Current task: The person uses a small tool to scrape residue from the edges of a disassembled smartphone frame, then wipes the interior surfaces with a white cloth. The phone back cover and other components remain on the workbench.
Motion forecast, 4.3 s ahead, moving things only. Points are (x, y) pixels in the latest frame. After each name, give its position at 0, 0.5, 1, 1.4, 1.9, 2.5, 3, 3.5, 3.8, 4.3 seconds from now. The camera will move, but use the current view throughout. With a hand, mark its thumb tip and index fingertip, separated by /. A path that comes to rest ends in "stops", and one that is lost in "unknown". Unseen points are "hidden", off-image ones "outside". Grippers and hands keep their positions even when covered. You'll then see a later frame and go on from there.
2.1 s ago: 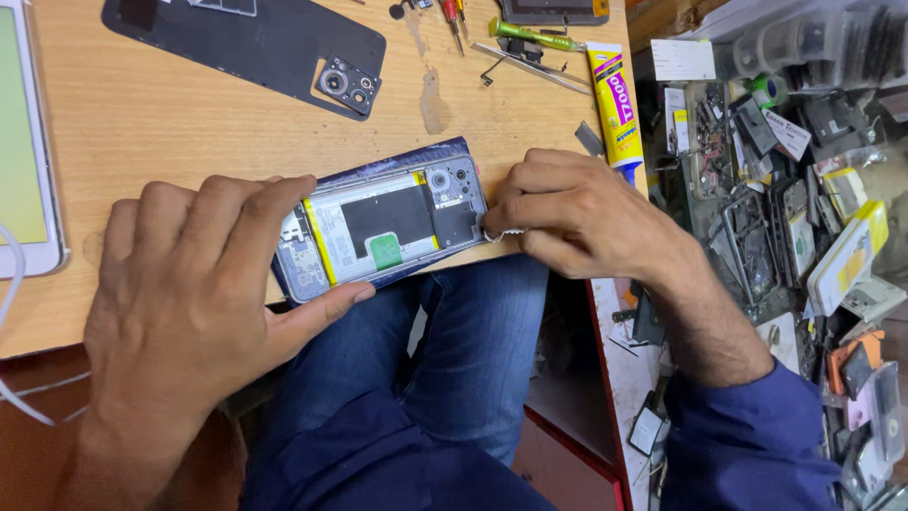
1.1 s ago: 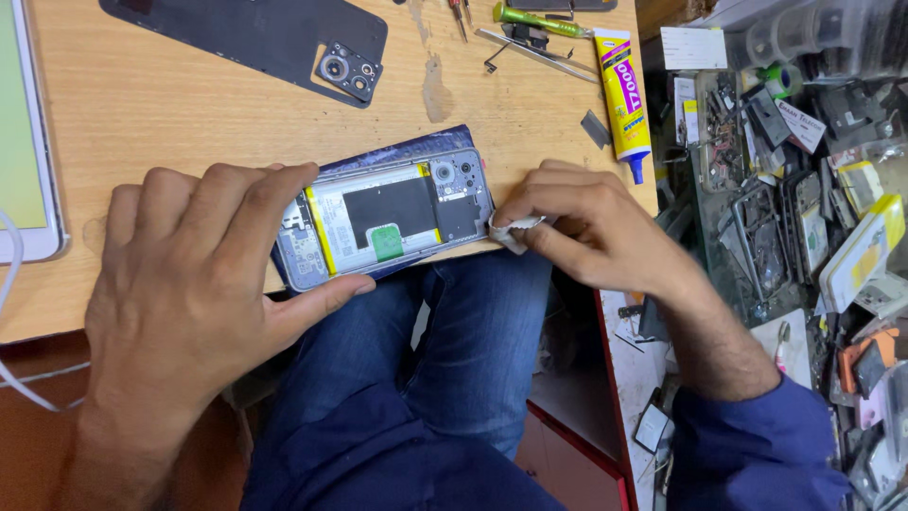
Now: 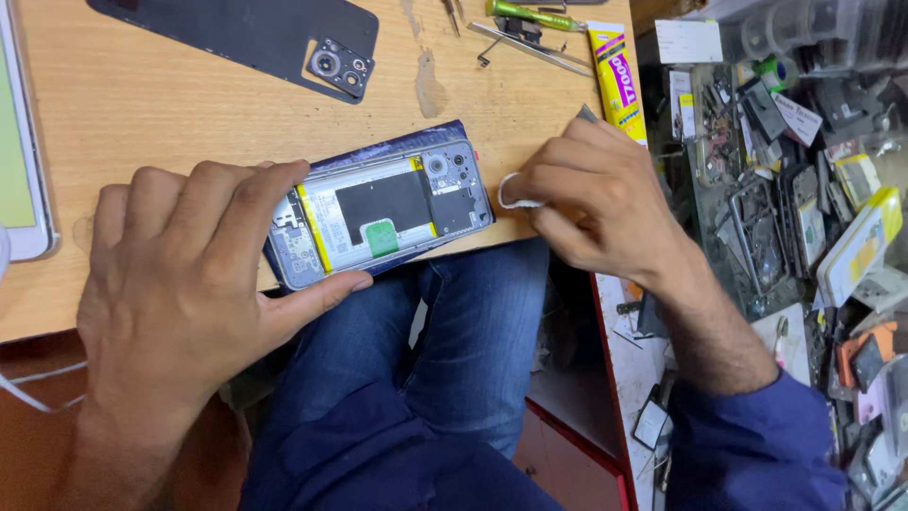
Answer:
small white cloth: (514, 197) (512, 225) (516, 221) (510, 227) (508, 230) (452, 238) (470, 232) (504, 251) (638, 256) (525, 206)
left hand: (350, 287)/(288, 169) (357, 284)/(287, 173) (358, 289)/(288, 173) (363, 286)/(288, 174) (367, 284)/(291, 171) (370, 276)/(290, 166) (372, 278)/(289, 165) (367, 283)/(288, 169) (368, 287)/(288, 171) (370, 292)/(284, 171)
right hand: (530, 201)/(509, 189) (526, 233)/(505, 221) (527, 216)/(503, 202) (518, 235)/(503, 218) (509, 239)/(490, 220) (480, 245)/(459, 227) (491, 235)/(470, 225) (511, 262)/(492, 235) (648, 240)/(643, 244) (519, 216)/(518, 194)

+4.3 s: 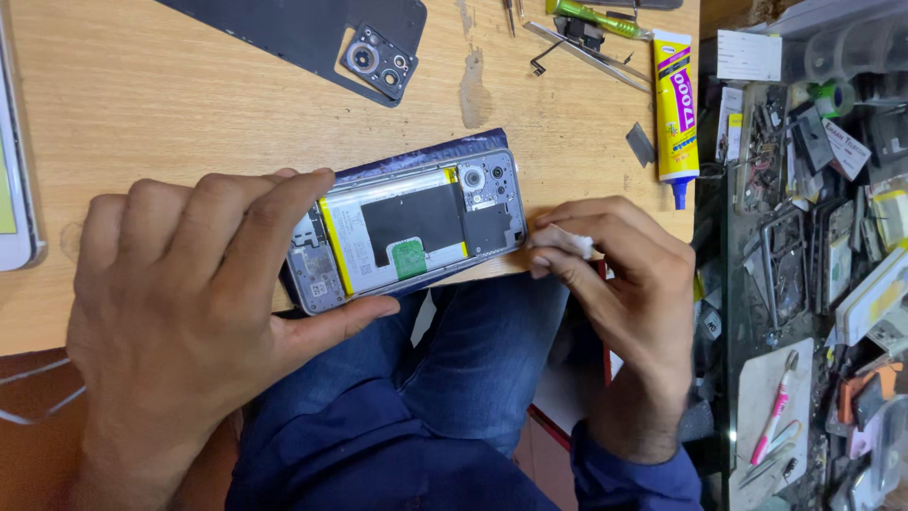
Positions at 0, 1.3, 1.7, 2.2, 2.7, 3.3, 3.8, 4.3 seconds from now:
small white cloth: (559, 243) (490, 268) (427, 292) (466, 278) (510, 265) (628, 375) (542, 249) (421, 276)
left hand: (383, 319)/(305, 184) (380, 305)/(301, 179) (380, 313)/(300, 183) (383, 320)/(301, 184) (378, 319)/(300, 188) (386, 324)/(304, 183) (352, 309)/(306, 177) (359, 308)/(307, 166)
right hand: (550, 251)/(554, 229) (492, 278)/(480, 258) (448, 297)/(439, 279) (478, 277)/(470, 266) (500, 262)/(491, 255) (651, 330)/(644, 346) (539, 257)/(538, 228) (443, 275)/(432, 247)

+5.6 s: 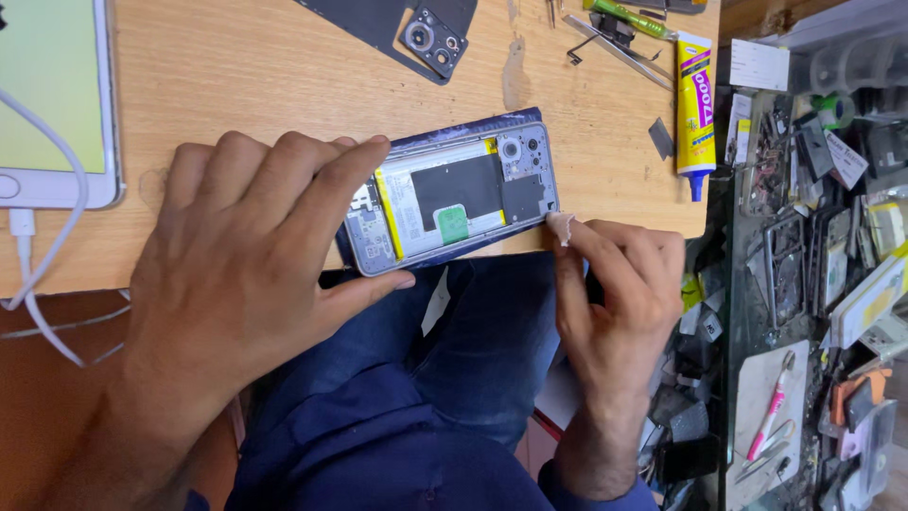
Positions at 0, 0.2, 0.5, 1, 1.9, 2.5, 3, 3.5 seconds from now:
small white cloth: (560, 229) (477, 254) (538, 228) (477, 248) (432, 253) (498, 123) (353, 165) (504, 128)
left hand: (398, 296)/(371, 144) (392, 292)/(369, 143) (395, 292)/(368, 142) (394, 286)/(362, 140) (390, 291)/(343, 133) (392, 294)/(321, 143) (389, 294)/(302, 153) (390, 304)/(297, 148)
right hand: (566, 238)/(569, 216) (500, 279)/(489, 250) (535, 243)/(542, 219) (462, 280)/(457, 245) (464, 274)/(457, 238) (534, 173)/(495, 139) (407, 209)/(360, 177) (513, 168)/(486, 124)

